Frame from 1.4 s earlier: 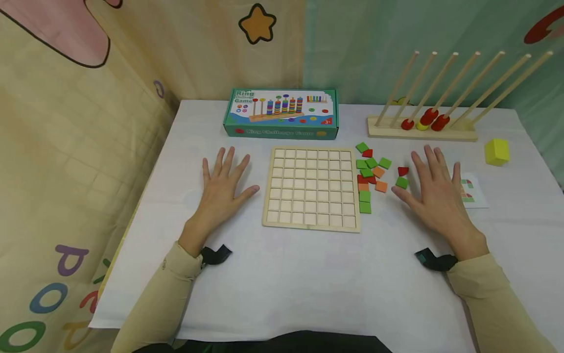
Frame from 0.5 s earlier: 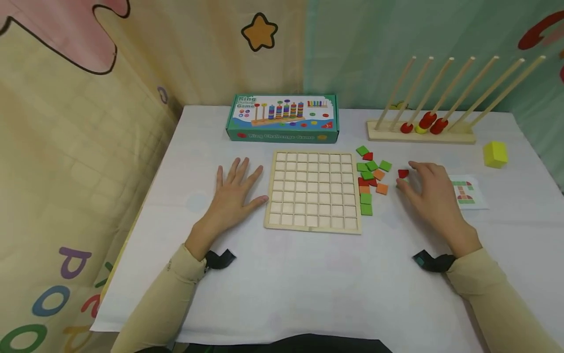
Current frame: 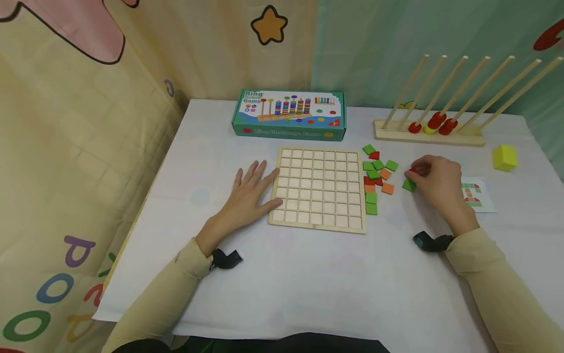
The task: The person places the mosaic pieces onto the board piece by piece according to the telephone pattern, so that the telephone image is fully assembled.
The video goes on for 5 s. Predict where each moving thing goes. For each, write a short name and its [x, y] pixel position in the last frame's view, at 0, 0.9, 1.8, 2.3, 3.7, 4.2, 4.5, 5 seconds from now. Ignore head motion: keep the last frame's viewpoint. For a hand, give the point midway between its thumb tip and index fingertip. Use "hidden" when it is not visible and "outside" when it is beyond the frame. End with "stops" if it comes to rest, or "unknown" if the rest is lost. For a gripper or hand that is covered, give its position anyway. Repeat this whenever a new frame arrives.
red quarter-circle tile: [414, 171] [355, 159] [341, 167] stops
red quarter-circle tile: [375, 155] hidden hidden [374, 156] [309, 155] [296, 164] stops
right hand: [409, 170] [356, 155] [354, 155] [375, 149] [307, 151] [293, 161] [293, 164] [296, 165]

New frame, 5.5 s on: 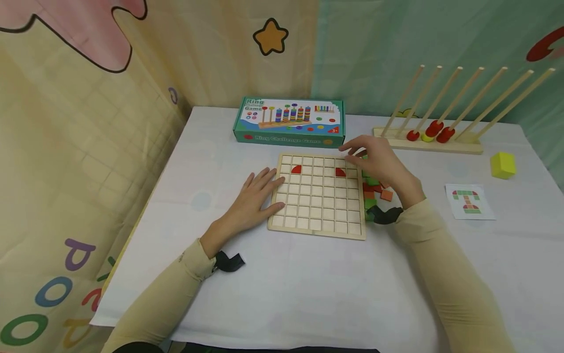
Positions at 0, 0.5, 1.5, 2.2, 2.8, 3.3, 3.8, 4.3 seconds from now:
green square tile: [367, 156] [367, 156] [336, 162] [297, 176] stops
right hand: [342, 155] [366, 159] [335, 164] [295, 177] [292, 177] [291, 179] [290, 179] [309, 173]

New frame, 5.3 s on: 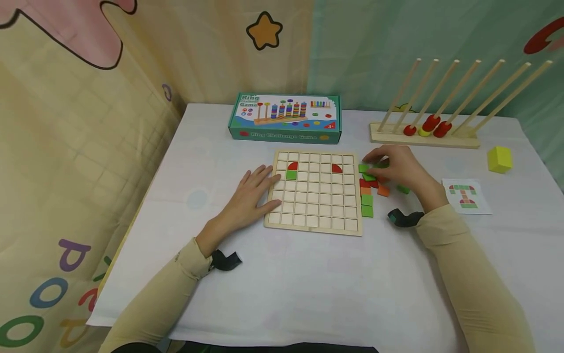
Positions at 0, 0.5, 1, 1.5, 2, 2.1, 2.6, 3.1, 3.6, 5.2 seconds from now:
green square tile: [363, 168] [365, 170] [346, 161] [309, 164] [302, 167] stops
green square tile: [368, 176] [368, 176] [368, 176] [368, 176] [368, 176] [368, 176] [368, 176] [368, 176] [368, 178] [320, 166]
right hand: [365, 166] [364, 168] [345, 158] [308, 159] [302, 164] [302, 165] [319, 166] [360, 163] [368, 177] [316, 167]

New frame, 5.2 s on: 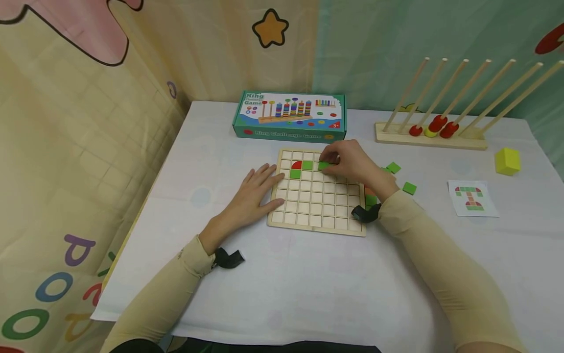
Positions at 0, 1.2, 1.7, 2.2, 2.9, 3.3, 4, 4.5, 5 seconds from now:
green square tile: [393, 168] hidden [393, 167] [397, 165] [354, 162] [333, 164] stops
right hand: [320, 167] [375, 161] [394, 164] [398, 165] [355, 163] [335, 165] [334, 166] [374, 168] [386, 175]

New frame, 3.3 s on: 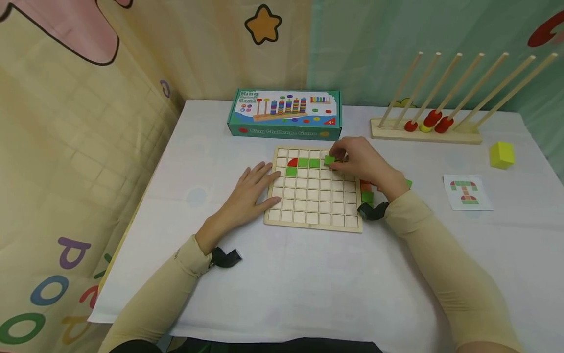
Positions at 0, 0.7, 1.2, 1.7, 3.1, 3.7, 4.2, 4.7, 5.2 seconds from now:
green square tile: hidden hidden hidden [379, 169] [339, 175] stops
orange square tile: [387, 175] [387, 175] [387, 175] [387, 175] [387, 175] [387, 175] [386, 174] [385, 172] [347, 167]
right hand: [330, 162] [330, 163] [370, 165] [381, 171] [340, 176] [340, 176] [380, 169] [384, 173] [345, 168]

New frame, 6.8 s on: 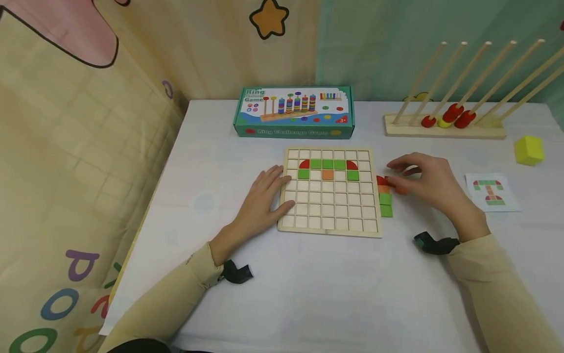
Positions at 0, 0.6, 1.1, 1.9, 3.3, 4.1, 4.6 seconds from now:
orange square tile: [401, 189] [403, 185] [370, 180] [329, 184] stops
green square tile: [385, 199] [385, 199] [385, 199] hidden [385, 199] [387, 204] [361, 202]
right hand: [386, 173] [404, 187] [369, 183] [326, 187] [383, 197] [385, 204] [360, 199]

